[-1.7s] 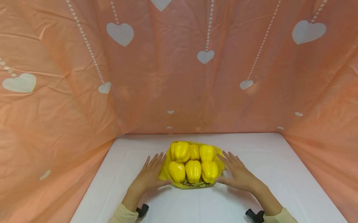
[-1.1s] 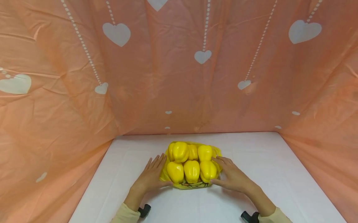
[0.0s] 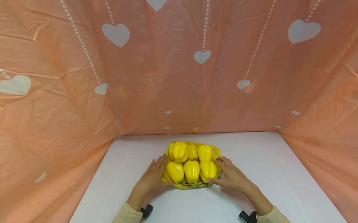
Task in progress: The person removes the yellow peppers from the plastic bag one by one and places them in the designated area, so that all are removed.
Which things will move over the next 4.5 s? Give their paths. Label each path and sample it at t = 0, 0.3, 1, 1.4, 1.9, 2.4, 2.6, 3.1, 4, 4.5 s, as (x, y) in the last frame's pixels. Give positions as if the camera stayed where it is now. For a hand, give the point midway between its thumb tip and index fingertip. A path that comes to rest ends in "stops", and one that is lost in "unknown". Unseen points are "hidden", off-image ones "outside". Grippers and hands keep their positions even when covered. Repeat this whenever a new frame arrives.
yellow bell pepper: (208, 171) (209, 171) (213, 169) (219, 162) (226, 154) (229, 148) (229, 146) (228, 145) stops
right hand: (209, 171) (209, 171) (213, 169) (220, 162) (226, 155) (230, 147) (230, 146) (228, 144) stops

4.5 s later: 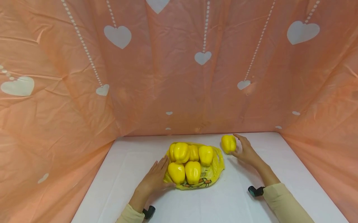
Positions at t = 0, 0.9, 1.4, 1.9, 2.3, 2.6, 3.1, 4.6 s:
yellow bell pepper: (206, 155) (206, 155) (206, 155) (206, 155) (206, 155) (206, 155) (206, 155) (216, 153)
right hand: (229, 144) (213, 151) (209, 154) (207, 155) (206, 155) (205, 155) (206, 155) (216, 154)

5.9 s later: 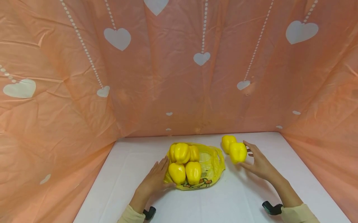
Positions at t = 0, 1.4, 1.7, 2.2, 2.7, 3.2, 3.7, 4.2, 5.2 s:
yellow bell pepper: (238, 152) (246, 146) (245, 145) stops
right hand: (239, 153) (246, 147) (245, 146) (245, 146) (245, 145) (245, 145) (246, 147) (242, 148) (216, 156)

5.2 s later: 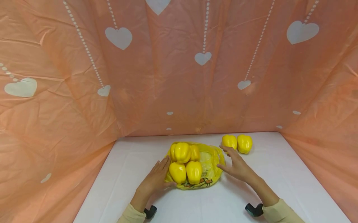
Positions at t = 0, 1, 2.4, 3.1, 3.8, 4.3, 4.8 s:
yellow bell pepper: (194, 172) (194, 172) (194, 172) (198, 170) (208, 166) (218, 163) (229, 160)
right hand: (217, 156) (198, 168) (194, 172) (197, 169) (209, 166) (218, 164) (231, 161)

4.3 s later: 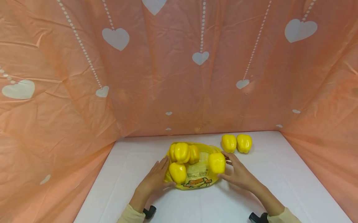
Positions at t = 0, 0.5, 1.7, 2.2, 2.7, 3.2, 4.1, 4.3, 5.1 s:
yellow bell pepper: (217, 163) (229, 159) (255, 152) (260, 148) (263, 145) (261, 144) stops
right hand: (218, 164) (230, 160) (255, 153) (260, 149) (264, 146) (262, 144) stops

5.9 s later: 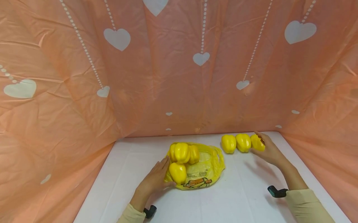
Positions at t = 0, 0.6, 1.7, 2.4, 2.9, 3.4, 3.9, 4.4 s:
right hand: (250, 141) (231, 142) (203, 149) (187, 152) (182, 151) stops

